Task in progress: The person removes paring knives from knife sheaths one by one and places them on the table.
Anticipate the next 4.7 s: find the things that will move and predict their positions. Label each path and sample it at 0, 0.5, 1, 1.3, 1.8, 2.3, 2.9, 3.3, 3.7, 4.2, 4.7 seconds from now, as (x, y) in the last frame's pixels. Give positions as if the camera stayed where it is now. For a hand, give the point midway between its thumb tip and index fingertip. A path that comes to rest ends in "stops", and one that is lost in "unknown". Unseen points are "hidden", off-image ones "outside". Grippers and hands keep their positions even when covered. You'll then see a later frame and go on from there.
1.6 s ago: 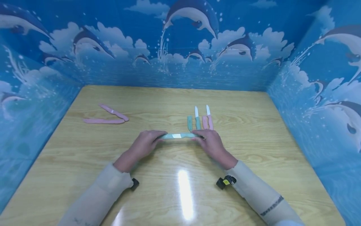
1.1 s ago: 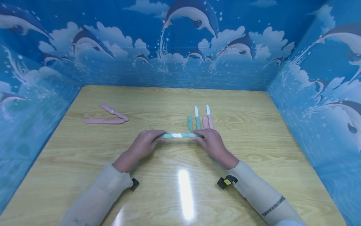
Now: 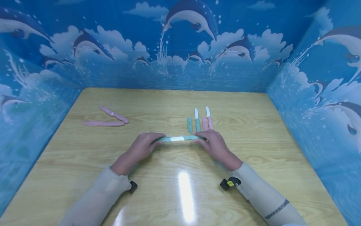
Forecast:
green paring knife: (186, 138) (187, 137) (192, 136) (193, 137) (192, 138) (193, 137) (192, 136) (199, 131) (196, 134) (196, 134) (195, 131)
green knife sheath: (162, 139) (162, 138) (157, 136) (158, 135) (151, 133) (149, 134) (150, 135) (151, 135) (152, 137) (152, 137) (155, 136)
left hand: (163, 140) (162, 139) (156, 137) (156, 136) (153, 132) (150, 133) (150, 132) (151, 133) (153, 135) (153, 136) (156, 133)
right hand: (193, 138) (194, 139) (200, 138) (200, 139) (200, 139) (201, 140) (199, 139) (196, 140) (193, 144) (194, 143) (192, 140)

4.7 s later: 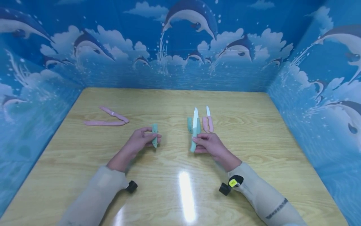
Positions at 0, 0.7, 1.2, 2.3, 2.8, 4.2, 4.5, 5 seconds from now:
green paring knife: (195, 131) (189, 127) (183, 122) (185, 119) (183, 120) stops
green knife sheath: (155, 135) (166, 131) (172, 126) (177, 126) stops
left hand: (156, 133) (166, 128) (171, 123) (176, 124) (176, 125) (174, 126) (174, 123) (170, 122)
right hand: (192, 140) (187, 136) (182, 129) (184, 125) (182, 124) (181, 127) (181, 127) (178, 123)

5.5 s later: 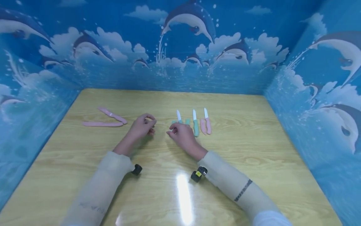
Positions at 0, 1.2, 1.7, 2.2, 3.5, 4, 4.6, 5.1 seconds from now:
pink paring knife: (104, 124) (104, 124) (105, 125) (106, 127) (120, 126) (124, 127) (140, 129) (156, 131)
pink knife sheath: (91, 124) (91, 124) (97, 125) (98, 126) (110, 125) (114, 125) (130, 128) (148, 128)
left hand: (154, 119) (105, 121) (102, 126) (101, 127) (112, 125) (116, 126) (132, 128) (149, 129)
right hand: (167, 130) (144, 123) (139, 123) (136, 125) (135, 127) (137, 130) (153, 133) (170, 136)

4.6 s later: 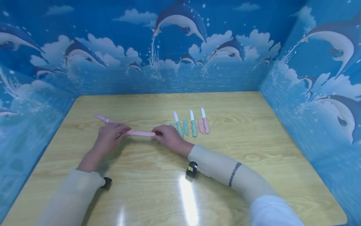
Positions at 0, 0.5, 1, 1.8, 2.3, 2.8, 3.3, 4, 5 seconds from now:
pink paring knife: (136, 133) (153, 133) (163, 136) (169, 137) (169, 138) (170, 140) (172, 139) stops
pink knife sheath: (126, 132) (144, 131) (155, 133) (161, 135) (160, 140) stops
left hand: (128, 132) (145, 132) (157, 134) (162, 136) (162, 138) stops
right hand: (150, 136) (167, 138) (176, 143) (180, 139) (181, 137) (182, 138) (184, 137) (184, 138) (179, 138)

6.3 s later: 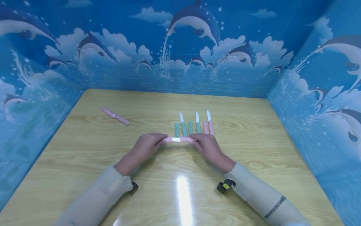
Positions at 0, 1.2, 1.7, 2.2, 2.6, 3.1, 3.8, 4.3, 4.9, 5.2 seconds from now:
pink paring knife: (182, 139) (185, 139) (187, 138) (188, 138) (191, 137) (191, 137) (190, 140) (190, 140) (196, 137) (196, 135)
pink knife sheath: (165, 140) (164, 139) (162, 139) (162, 139) (161, 139) (157, 135) (153, 134) (149, 134) (151, 136) (152, 136)
left hand: (166, 140) (164, 139) (163, 139) (163, 140) (161, 139) (159, 134) (155, 131) (150, 132) (152, 132) (152, 132)
right hand: (188, 140) (191, 139) (192, 139) (194, 139) (197, 138) (198, 140) (196, 141) (196, 142) (197, 140) (194, 140)

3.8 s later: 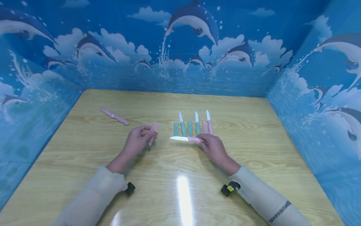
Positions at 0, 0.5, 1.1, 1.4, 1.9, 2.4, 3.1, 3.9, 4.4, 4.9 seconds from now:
pink paring knife: (190, 139) (190, 139) (195, 137) (195, 134) (191, 129) (191, 134) (181, 127) (169, 119) (169, 123) (168, 125)
pink knife sheath: (152, 134) (148, 134) (150, 136) (151, 136) (153, 137) (154, 137) (155, 134) (159, 125) (164, 129) (164, 131)
left hand: (154, 131) (149, 132) (151, 132) (152, 132) (155, 131) (155, 132) (154, 128) (158, 122) (160, 122) (161, 121)
right hand: (195, 141) (195, 141) (196, 140) (193, 140) (188, 139) (187, 142) (178, 135) (167, 126) (168, 130) (167, 130)

